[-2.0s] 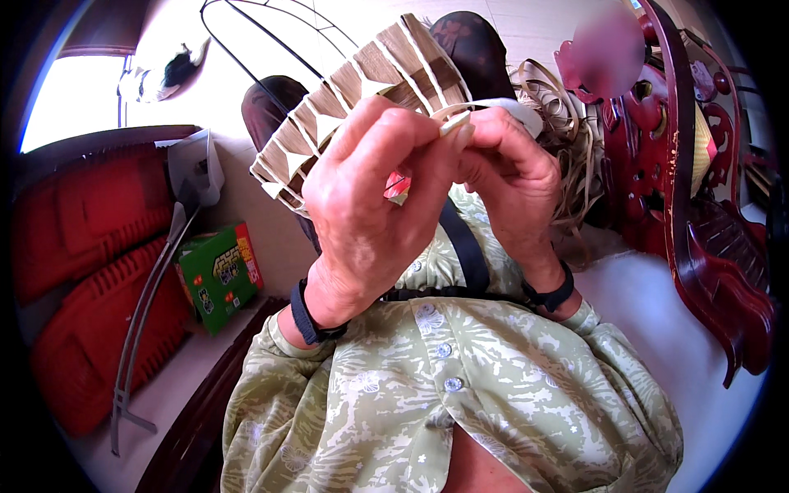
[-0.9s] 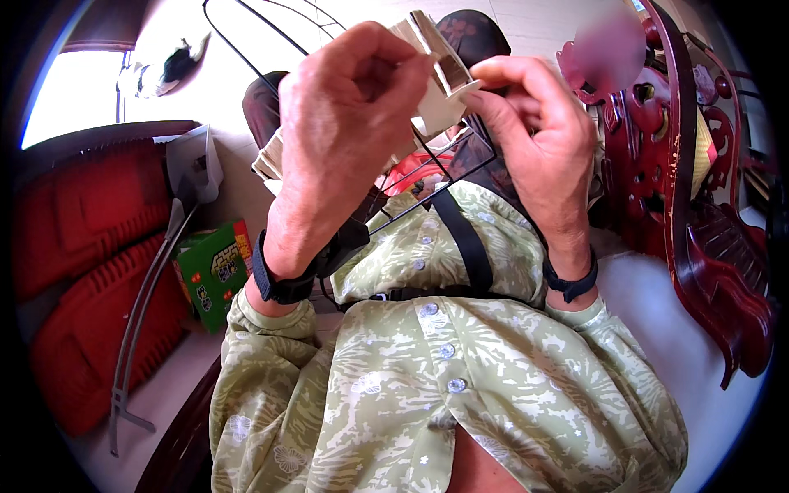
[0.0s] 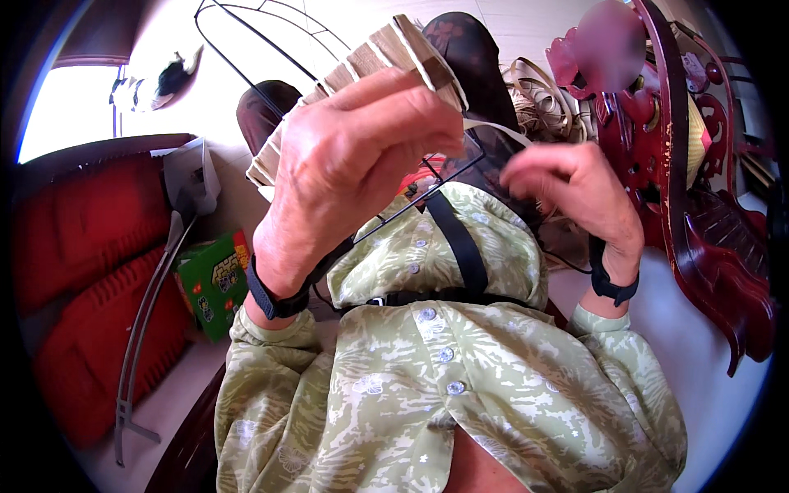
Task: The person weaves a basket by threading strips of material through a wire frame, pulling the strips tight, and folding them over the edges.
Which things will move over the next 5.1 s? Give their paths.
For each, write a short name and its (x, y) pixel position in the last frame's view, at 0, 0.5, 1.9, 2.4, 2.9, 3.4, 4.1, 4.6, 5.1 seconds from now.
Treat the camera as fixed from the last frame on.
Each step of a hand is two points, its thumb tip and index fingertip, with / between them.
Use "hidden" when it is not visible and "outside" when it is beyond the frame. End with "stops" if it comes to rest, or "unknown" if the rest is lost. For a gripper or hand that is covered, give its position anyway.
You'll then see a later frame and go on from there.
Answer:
cream weaving strip: (491, 127) (414, 146) (470, 180) (536, 141) (506, 137) (489, 169) (475, 139) (448, 84) (445, 113)
left hand: (411, 129)/(443, 124) (426, 229)/(436, 208) (435, 166)/(437, 147) (459, 148)/(452, 154) (488, 164)/(488, 135) (477, 183)/(475, 167) (404, 113)/(434, 94) (450, 87)/(424, 80) (436, 84)/(410, 77)
right hand: (517, 176)/(510, 169) (446, 159)/(420, 132) (479, 166)/(476, 142) (560, 156)/(587, 132) (480, 178)/(484, 166) (468, 186)/(469, 166) (450, 113)/(442, 99) (461, 97)/(467, 84) (454, 105)/(454, 103)

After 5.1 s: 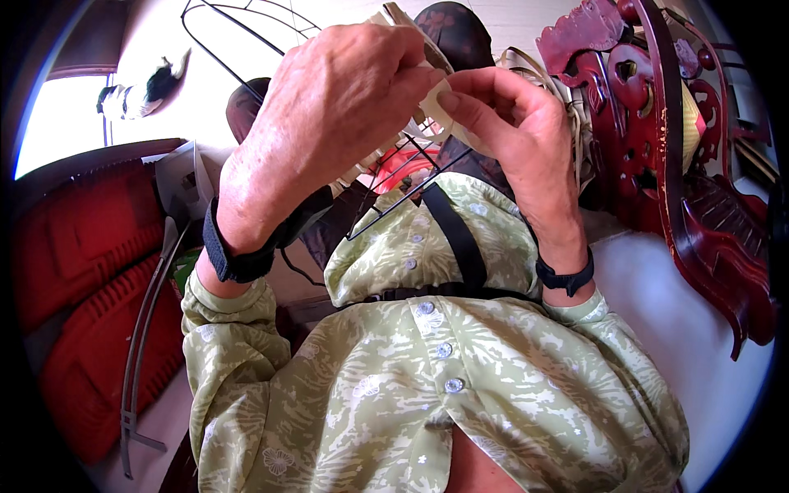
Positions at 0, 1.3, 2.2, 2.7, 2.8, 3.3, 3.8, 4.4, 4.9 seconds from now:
wire-frame woven basket: (394, 142) (391, 110) (396, 111) (392, 109) (389, 107) (377, 101) (383, 105) (383, 105) (349, 95)
cream weaving strip: (436, 105) (410, 124) (401, 123) (421, 109) (423, 106) (410, 88) (417, 98) (429, 89) (437, 95)
left hand: (425, 75)/(399, 70) (398, 67)/(387, 58) (404, 76)/(394, 71) (401, 74)/(393, 65) (396, 62)/(393, 56) (381, 50)/(380, 47) (399, 49)/(383, 39) outside (377, 12)/(362, 14)
right hand: (445, 96)/(445, 94) (445, 116)/(458, 124) (424, 96)/(440, 105) (434, 131)/(457, 133) (442, 126)/(458, 129) (430, 97)/(441, 97) (437, 87)/(451, 98) (454, 118)/(472, 108) (472, 120)/(487, 123)

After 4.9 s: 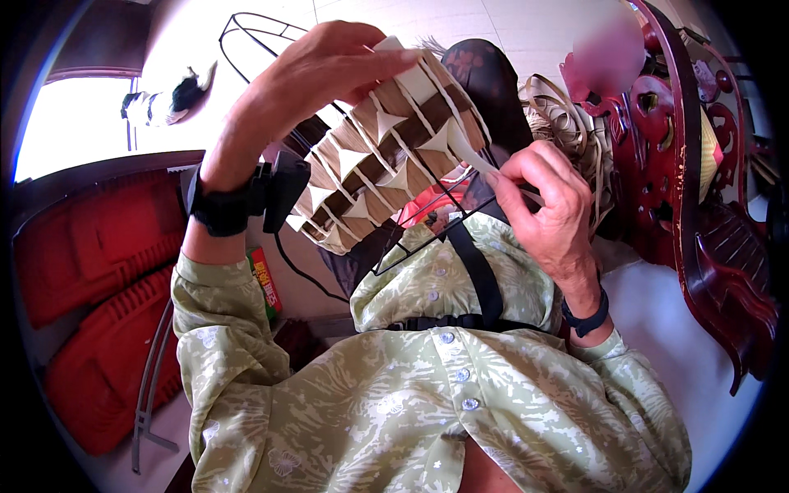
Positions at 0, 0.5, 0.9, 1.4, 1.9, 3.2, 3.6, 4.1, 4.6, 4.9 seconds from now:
cream weaving strip: (469, 150) (462, 144) (494, 158) (428, 29) (417, 24) (579, 109) (583, 137) (373, 41) stops
left hand: (412, 64)/(396, 58) (413, 105)/(404, 79) (418, 73)/(383, 60) (399, 69)/(395, 54) (353, 12)/(361, 17) outside (329, 33)/(315, 9) (337, 182)/(327, 177) (357, 170)/(349, 168) (364, 176)/(356, 169)
right hand: (499, 174)/(514, 179) (473, 147)/(495, 152) (439, 45)/(433, 36) outside (405, 6)/(402, 5) unknown

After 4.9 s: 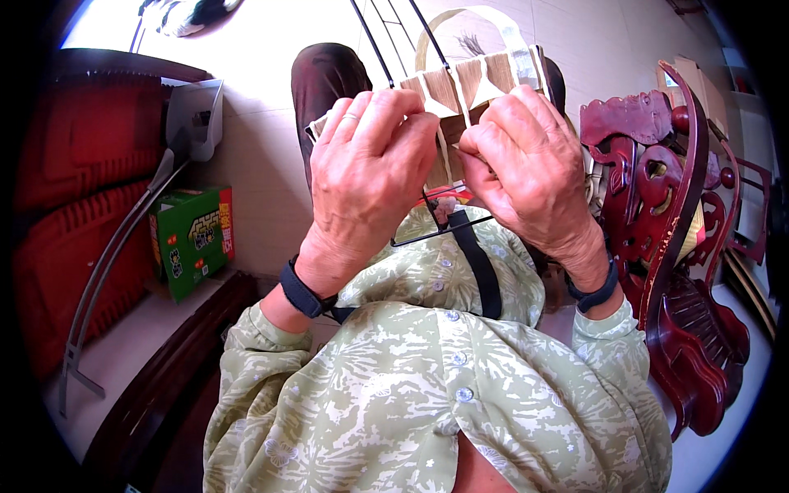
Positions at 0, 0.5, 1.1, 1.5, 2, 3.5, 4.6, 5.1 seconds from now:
wire-frame woven basket: (446, 117) (453, 117) (442, 103) (422, 101) (430, 98) (469, 135) (478, 128) (477, 128)
cream weaving strip: (478, 12) (478, 12) (478, 12) (478, 12) (478, 12) (478, 12) (508, 44) (511, 50)
left hand: (423, 137)/(424, 126) (426, 134)/(440, 116) (463, 165)/(461, 148) (475, 150)/(477, 144) (482, 146)/(481, 137) (479, 106)/(469, 94) (479, 102)/(474, 96) (482, 103)/(489, 86)
right hand: (477, 157)/(479, 140) (484, 153)/(488, 142) (510, 110)/(512, 94) (488, 104)/(476, 88) (499, 77)/(492, 60) (514, 81)/(517, 74) (538, 138)/(541, 134) (538, 140)/(548, 132)

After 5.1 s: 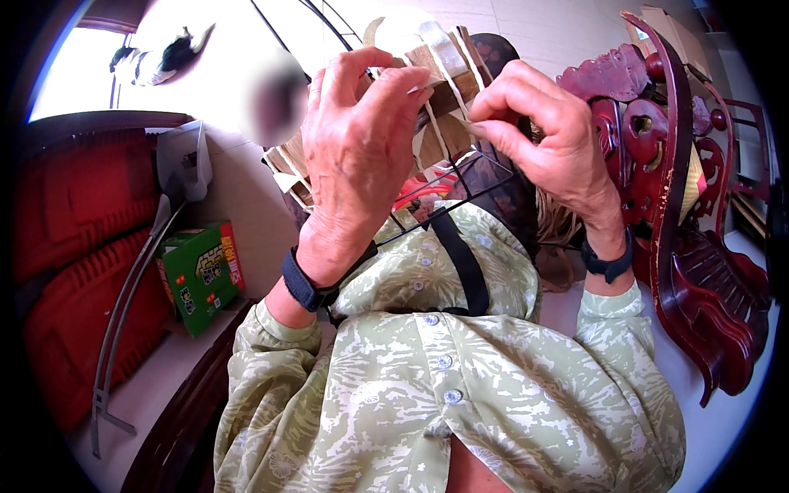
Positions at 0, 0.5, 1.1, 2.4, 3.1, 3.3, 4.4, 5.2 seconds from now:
wire-frame woven basket: (422, 123) (408, 119) (412, 120) (390, 130) (370, 67) (393, 37) (406, 37) (402, 55)
cream weaving strip: (434, 37) (458, 72) (458, 39) (458, 29) (415, 168) stops
left hand: (417, 98)/(417, 79) (442, 123)/(430, 82) (440, 128)/(439, 111) (423, 65)/(413, 60) outside outside unknown
right hand: (482, 120)/(490, 109) (434, 33)/(439, 27) outside/(465, 10) outside/(457, 6) (470, 165)/(468, 141) (480, 85)/(475, 82) outside outside

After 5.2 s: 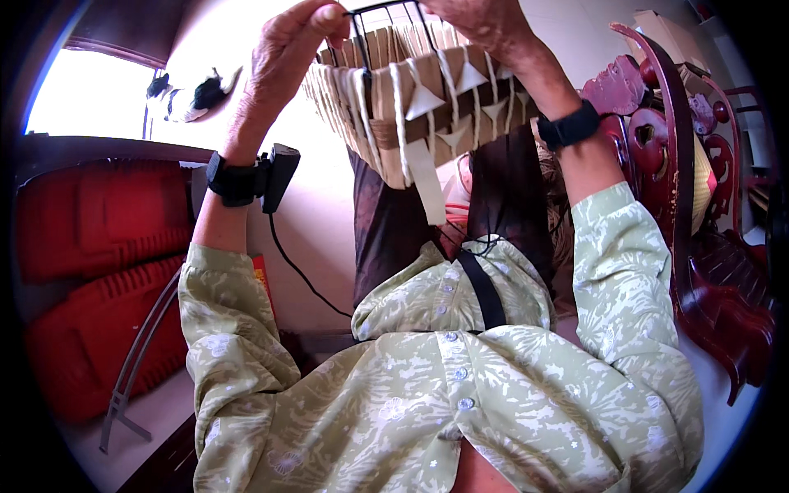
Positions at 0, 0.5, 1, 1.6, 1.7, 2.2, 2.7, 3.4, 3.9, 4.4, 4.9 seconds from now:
wire-frame woven basket: (417, 96) (369, 93) (367, 103) (369, 101) (372, 99) (390, 106) (391, 93) (424, 35) (436, 34) (428, 76) (462, 78)
cream weaving strip: (427, 185) (427, 185) (360, 186) (375, 198) stops
left hand: (328, 16)/(336, 35) (271, 68)/(295, 70) (268, 87)/(286, 74) (266, 106)/(273, 104) (269, 114)/(274, 114) (292, 117)/(308, 127) (299, 103)/(299, 94) (272, 47)/(280, 69) (310, 74)/(326, 90) (308, 130)/(328, 138) outside
right hand: outside (405, 119)/(404, 118) (361, 207)/(381, 202) (430, 149)/(437, 145) (435, 151)/(433, 151) (441, 153)/(435, 155) (462, 118)/(453, 124) (553, 100)/(544, 106) (575, 70)/(567, 72) (574, 104)/(568, 117) (582, 132)/(571, 119)

